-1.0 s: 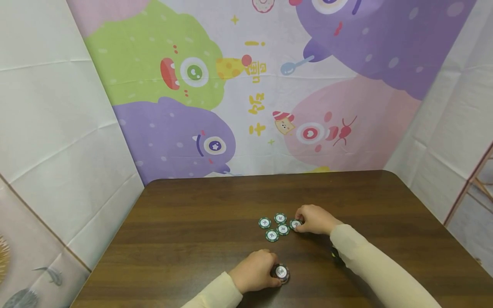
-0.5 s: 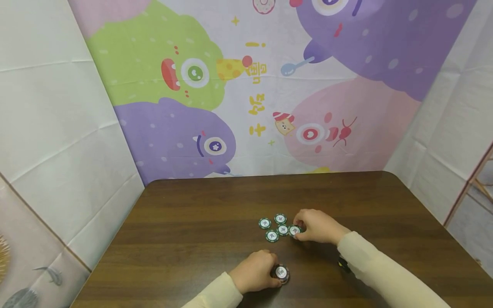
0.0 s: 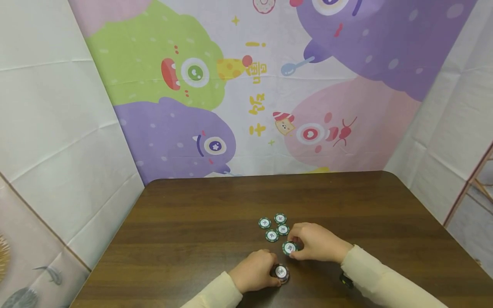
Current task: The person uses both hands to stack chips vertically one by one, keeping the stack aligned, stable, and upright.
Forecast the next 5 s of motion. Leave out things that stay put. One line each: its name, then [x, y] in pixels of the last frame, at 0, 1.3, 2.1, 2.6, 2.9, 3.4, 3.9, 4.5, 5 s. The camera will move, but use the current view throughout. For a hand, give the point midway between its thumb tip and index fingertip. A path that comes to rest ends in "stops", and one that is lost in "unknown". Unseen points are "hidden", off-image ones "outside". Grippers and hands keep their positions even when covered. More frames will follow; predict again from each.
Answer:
green and white poker chip: [290, 248] [281, 271] stops
right hand: [285, 244] [277, 267] [277, 259] [282, 232] [282, 224] [280, 225] [280, 228] stops

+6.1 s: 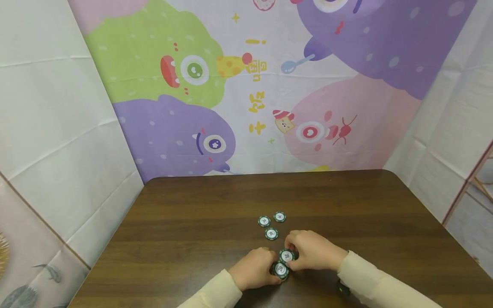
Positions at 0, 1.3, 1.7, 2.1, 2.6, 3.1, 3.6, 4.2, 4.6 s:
green and white poker chip: [287, 256] [282, 268] stops
right hand: [283, 253] [277, 264] [277, 264] [276, 259] [273, 234] [267, 229] [267, 233] [268, 232] [272, 233]

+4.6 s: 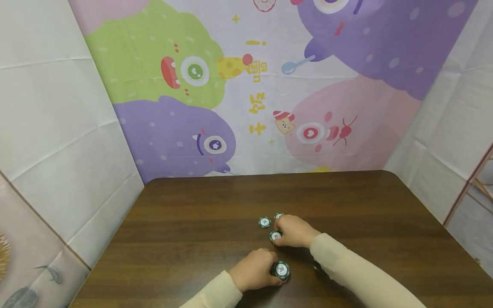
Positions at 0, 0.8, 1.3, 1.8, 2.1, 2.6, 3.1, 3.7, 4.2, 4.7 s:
green and white poker chip: [276, 237] [287, 244] [286, 260] [283, 268] stops
right hand: [273, 234] [282, 240] [281, 257] [278, 264] [277, 265] [276, 265] [275, 252] [279, 220] [278, 215] [276, 216]

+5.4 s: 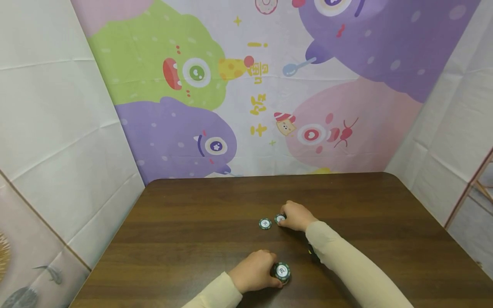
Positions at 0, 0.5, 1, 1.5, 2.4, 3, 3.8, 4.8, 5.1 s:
green and white poker chip: [280, 220] [284, 223] [286, 232] [287, 247] [283, 268] stops
right hand: [276, 218] [280, 220] [281, 227] [282, 244] [278, 264] [277, 266] [275, 237] [262, 219] [260, 221]

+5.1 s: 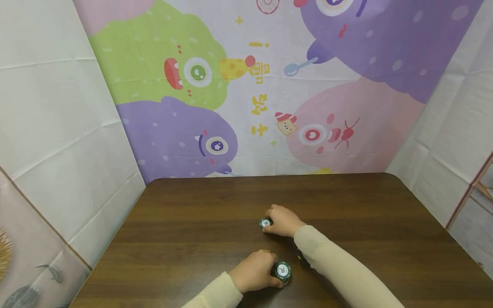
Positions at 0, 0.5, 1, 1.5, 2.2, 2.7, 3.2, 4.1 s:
green and white poker chip: [265, 224] [265, 224] [267, 225] [271, 228] [276, 239] [283, 252] [284, 267] [283, 270]
right hand: [261, 221] [261, 221] [265, 223] [268, 226] [272, 235] [278, 248] [280, 261] [280, 265]

